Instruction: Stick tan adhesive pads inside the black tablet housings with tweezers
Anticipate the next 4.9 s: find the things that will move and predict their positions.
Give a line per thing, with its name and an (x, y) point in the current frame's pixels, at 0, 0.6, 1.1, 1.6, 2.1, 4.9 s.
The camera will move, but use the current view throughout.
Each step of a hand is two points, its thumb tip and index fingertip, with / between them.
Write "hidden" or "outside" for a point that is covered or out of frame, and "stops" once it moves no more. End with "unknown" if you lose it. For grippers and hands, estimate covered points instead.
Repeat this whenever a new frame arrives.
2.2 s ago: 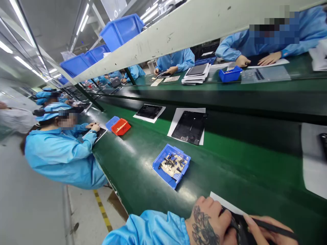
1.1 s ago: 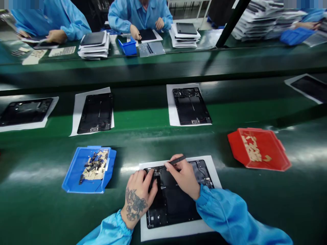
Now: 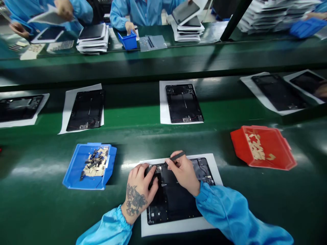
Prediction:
black tweezers: (175, 157) (176, 161) (177, 159) (178, 157) (186, 156) (207, 66)
black tablet housing on white sheet: (183, 103) (183, 103) (183, 103) (183, 103) (183, 103) (163, 107)
left hand: (154, 177)/(156, 166) (153, 177)/(159, 165) (152, 177)/(160, 167) (153, 177)/(160, 165) (152, 178)/(160, 169) (144, 171)/(148, 159)
right hand: (168, 159)/(170, 158) (169, 162)/(172, 161) (170, 159)/(174, 159) (171, 157)/(174, 158) (179, 156)/(175, 151) (181, 87)/(182, 73)

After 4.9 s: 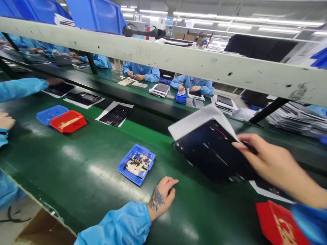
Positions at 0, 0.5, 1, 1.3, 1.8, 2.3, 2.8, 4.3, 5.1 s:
black tweezers: (248, 146) (215, 179) (198, 189) (194, 189) (195, 188) (219, 206) outside outside outside
black tablet housing on white sheet: (215, 151) (230, 229) (197, 223) (196, 220) (198, 224) stops
small flex part with tan adhesive backing: hidden hidden hidden hidden hidden (148, 162) (248, 241) outside outside
left hand: (173, 191)/(180, 182) (174, 192)/(181, 193) (161, 207)/(165, 199) (134, 164)/(137, 163) (137, 159)/(136, 160) (150, 160)/(150, 163) (249, 234)/(240, 234) outside outside
right hand: (234, 148)/(232, 141) (205, 179)/(203, 178) (194, 188)/(192, 190) (194, 188)/(190, 186) (196, 188)/(190, 186) (211, 202)/(205, 200) (251, 242)/outside outside outside

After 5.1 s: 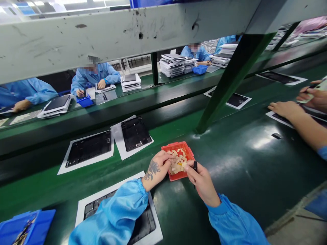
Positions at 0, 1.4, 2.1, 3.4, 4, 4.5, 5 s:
black tweezers: (195, 167) (193, 171) (190, 174) (180, 162) (71, 244) outside (90, 201)
small flex part with tan adhesive backing: (181, 164) (178, 168) (178, 169) (117, 193) (63, 226) (61, 222) (79, 202)
left hand: (171, 159)/(177, 158) (176, 167)/(175, 170) (176, 168)/(178, 169) (111, 193)/(117, 174) (54, 226)/(71, 210) (53, 223)/(70, 208) outside/(76, 206)
right hand: (185, 165)/(187, 170) (181, 168)/(182, 173) (179, 171)/(179, 171) (170, 156)/(168, 154) (69, 243)/(51, 238) outside unknown

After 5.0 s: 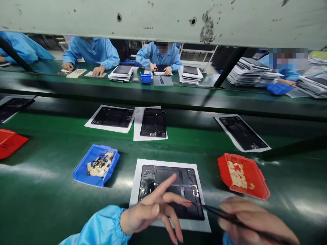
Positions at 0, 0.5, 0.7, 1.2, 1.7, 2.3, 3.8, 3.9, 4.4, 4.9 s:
black tweezers: (179, 174) (169, 155) (166, 156) (164, 157) (164, 158) (164, 159) (167, 160) (167, 160) (167, 160) (172, 159)
small flex part with tan adhesive backing: (163, 168) (157, 161) (154, 163) (152, 166) stops
left hand: (162, 202)/(175, 173) (149, 173)/(154, 169) (146, 176)/(154, 172) (150, 175)/(154, 172) (151, 177)/(154, 173) (149, 176)/(153, 173) (149, 174)/(150, 167) (149, 174)/(150, 167) (149, 174)/(150, 167) (149, 175)/(155, 166)

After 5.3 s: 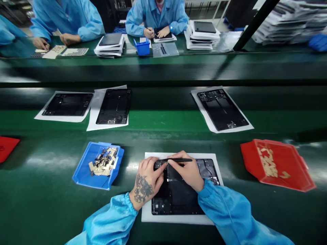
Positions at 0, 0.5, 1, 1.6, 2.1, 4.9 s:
black tweezers: (179, 160) (175, 167) (186, 153) hidden hidden hidden
black tablet housing on white sheet: (184, 186) (184, 186) (184, 186) (190, 191) (189, 181) (117, 112)
black tablet housing on white sheet: (222, 110) (222, 110) (222, 110) (215, 110) hidden (187, 195)
left hand: (160, 173)/(167, 164) (160, 172)/(165, 166) (159, 168)/(163, 163) (170, 159)/(169, 157) (168, 147)/(172, 150) (101, 158)/(100, 156)
right hand: (170, 160)/(171, 158) (167, 166)/(167, 166) (183, 150)/(181, 155) (207, 112)/(208, 112) unknown

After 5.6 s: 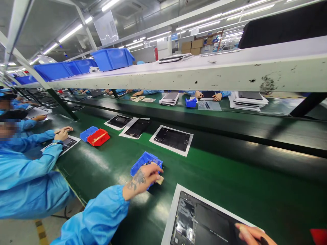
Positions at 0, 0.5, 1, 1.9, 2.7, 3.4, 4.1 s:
black tweezers: hidden (228, 239) (253, 243) outside outside outside outside
small flex part with tan adhesive backing: (159, 180) (206, 225) (226, 229) outside outside outside outside
left hand: (161, 177)/(164, 174) (209, 219)/(205, 212) (152, 165)/(151, 164) outside/(244, 242) outside outside outside

